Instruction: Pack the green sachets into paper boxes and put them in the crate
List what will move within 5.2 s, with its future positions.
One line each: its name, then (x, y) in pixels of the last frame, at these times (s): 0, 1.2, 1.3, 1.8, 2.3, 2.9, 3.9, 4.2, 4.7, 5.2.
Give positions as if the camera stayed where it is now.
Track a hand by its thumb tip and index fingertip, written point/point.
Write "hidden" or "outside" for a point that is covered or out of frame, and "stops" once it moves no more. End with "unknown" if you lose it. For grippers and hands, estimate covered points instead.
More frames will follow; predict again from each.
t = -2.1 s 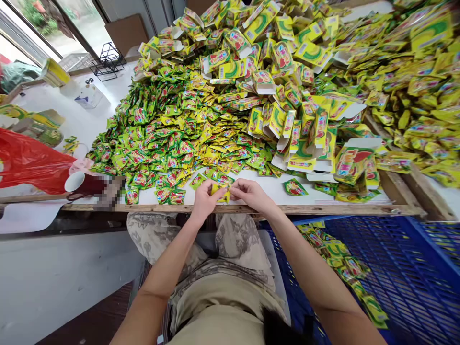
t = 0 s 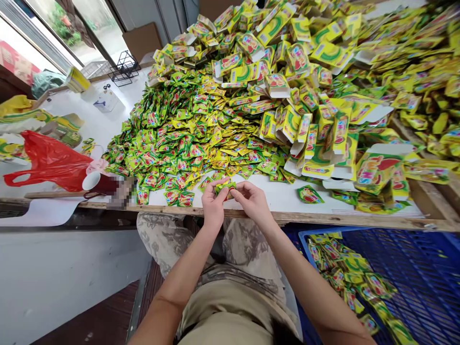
bunch of green and yellow sachets: (224, 188) (323, 164) (325, 167) (322, 185) (267, 185) (253, 170) (237, 176) (232, 178) (231, 177) (230, 181)
yellow watermelon-print paper box: (267, 126) (268, 121) (271, 121) (270, 117) (232, 191) (236, 191) (231, 190) stops
left hand: (228, 187)/(224, 182) (278, 134)/(266, 127) (275, 136)/(264, 130) (286, 131)/(276, 125) (223, 185)/(225, 177) (238, 198)/(232, 179) (239, 195)/(229, 184) (236, 193)/(230, 185) stops
right hand: (230, 191)/(233, 188) (322, 168)/(328, 165) (323, 169)/(328, 163) (321, 183)/(326, 179) (269, 185)/(270, 181) (256, 172)/(256, 167) (237, 176)/(237, 172) (235, 174)/(231, 172) (234, 176)/(231, 177) (236, 179)/(233, 183)

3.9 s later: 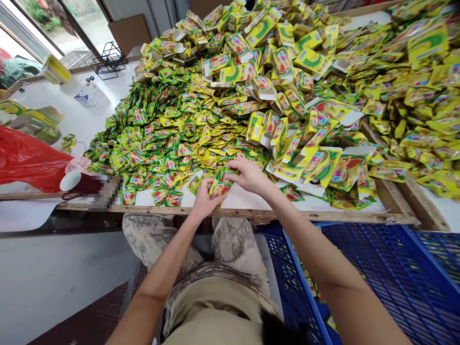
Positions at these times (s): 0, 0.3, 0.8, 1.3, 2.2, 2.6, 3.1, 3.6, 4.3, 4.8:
left hand: (227, 195)/(217, 184) (224, 193)/(218, 184) (224, 197)/(218, 186) (224, 196)/(220, 186) (227, 198)/(225, 191) (225, 187)/(229, 191) (226, 189)/(229, 189) (228, 197)/(225, 187) (228, 196)/(225, 189) (225, 197)/(220, 188)
right hand: (225, 176)/(224, 172) (222, 174)/(219, 172) (222, 176)/(219, 177) (223, 179)/(220, 183) (224, 181)/(221, 182) (222, 178)/(220, 181) (224, 180)/(221, 188) (225, 178)/(225, 171) (221, 180)/(223, 180) (220, 177)/(227, 180)

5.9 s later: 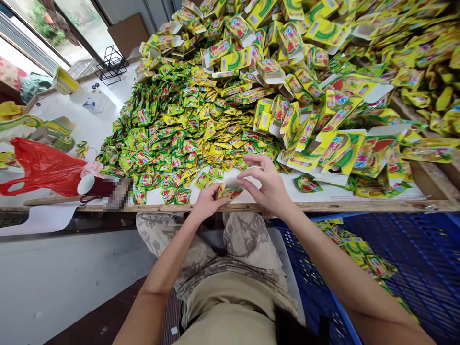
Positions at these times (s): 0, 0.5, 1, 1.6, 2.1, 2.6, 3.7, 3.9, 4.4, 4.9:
left hand: (232, 199)/(229, 189) (226, 203)/(231, 191) (225, 203)/(230, 193) (229, 201)/(227, 193) (229, 199)/(226, 190) (230, 197)/(227, 191) (232, 190)/(230, 184) (232, 188)/(229, 182) (235, 192)/(230, 179) (226, 179)/(230, 178)
right hand: (241, 180)/(239, 176) (243, 196)/(239, 198) (235, 200)/(234, 200) (237, 192)/(233, 192) (226, 186)/(225, 191) (223, 184)/(222, 191) (225, 180)/(227, 188) (225, 177)/(225, 183) (232, 176)/(234, 180) (231, 180)/(236, 178)

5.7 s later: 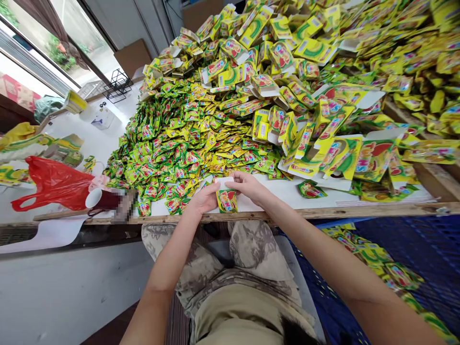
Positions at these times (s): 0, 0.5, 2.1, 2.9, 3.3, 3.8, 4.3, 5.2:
yellow watermelon-print paper box: (227, 198) (227, 200) (356, 243) hidden hidden hidden hidden hidden
bunch of green and yellow sachets: hidden hidden hidden (269, 179) (240, 192) (236, 198) stops
left hand: (223, 183)/(230, 181) (223, 189)/(221, 189) (210, 191)/(210, 187) (232, 176)/(233, 172) (231, 188)/(230, 187) (231, 194)/(230, 190) (241, 202)/(239, 193) (244, 205)/(240, 197)
right hand: (225, 185)/(230, 183) (227, 193)/(229, 193) (309, 202)/(310, 204) (264, 179)/(268, 180) (245, 192)/(254, 191) (240, 198)/(245, 196) (239, 200)/(243, 189) (246, 194)/(247, 197)

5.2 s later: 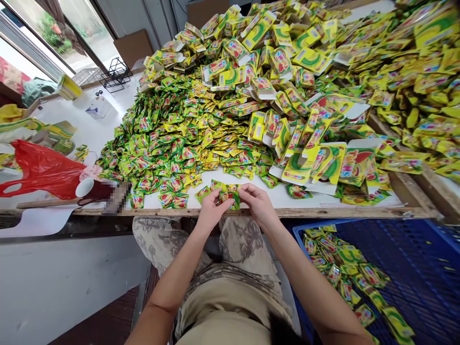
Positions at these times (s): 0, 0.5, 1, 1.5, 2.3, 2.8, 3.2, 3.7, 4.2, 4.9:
bunch of green and yellow sachets: (228, 196) (232, 193) (258, 190) (260, 188) (268, 186) (269, 187) (251, 189) (251, 182) (243, 184) hidden
yellow watermelon-print paper box: (272, 124) (272, 124) (272, 124) (272, 124) (248, 151) (229, 178) (221, 194) (225, 197) (225, 197) (224, 204)
yellow paper box with barcode: (257, 126) (257, 126) (257, 126) (257, 124) (212, 160) (216, 169) stops
left hand: (235, 200)/(232, 194) (233, 200)/(228, 192) (246, 189)/(240, 173) (257, 131)/(249, 132) (244, 161)/(244, 141) (230, 182)/(218, 161) (224, 204)/(207, 185) (227, 206)/(218, 194) (225, 202)/(216, 195) (228, 207)/(218, 197)
right hand: (238, 190)/(239, 194) (229, 196)/(237, 194) (252, 191)/(250, 193) (257, 188)/(256, 186) (264, 183)/(264, 181) (265, 185)/(266, 181) (248, 188)/(250, 184) (244, 185)/(247, 179) (239, 189)/(243, 190) (244, 204)/(233, 204)

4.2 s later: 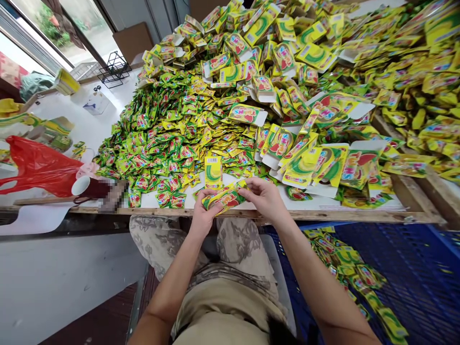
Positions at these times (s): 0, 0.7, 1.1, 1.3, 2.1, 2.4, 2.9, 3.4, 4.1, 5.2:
yellow watermelon-print paper box: (222, 199) (220, 207) (220, 202) (214, 200) (232, 191) (234, 194) (227, 196) (220, 197) (219, 198) (221, 201)
left hand: (222, 204)/(213, 196) (225, 209)/(215, 198) (226, 206)/(216, 196) (221, 202)/(209, 194) (231, 191)/(223, 177) (232, 197)/(231, 184) (224, 199)/(220, 187) (218, 190)/(213, 184) (219, 185)/(215, 185) (219, 198)/(221, 194)
right hand: (237, 190)/(240, 191) (241, 207)/(230, 206) (231, 202)/(237, 207) (235, 198)/(241, 189) (246, 179)/(240, 181) (238, 188)/(238, 182) (225, 181)/(228, 186) (225, 190)/(216, 186) (219, 186)/(221, 186) (226, 197)/(218, 192)

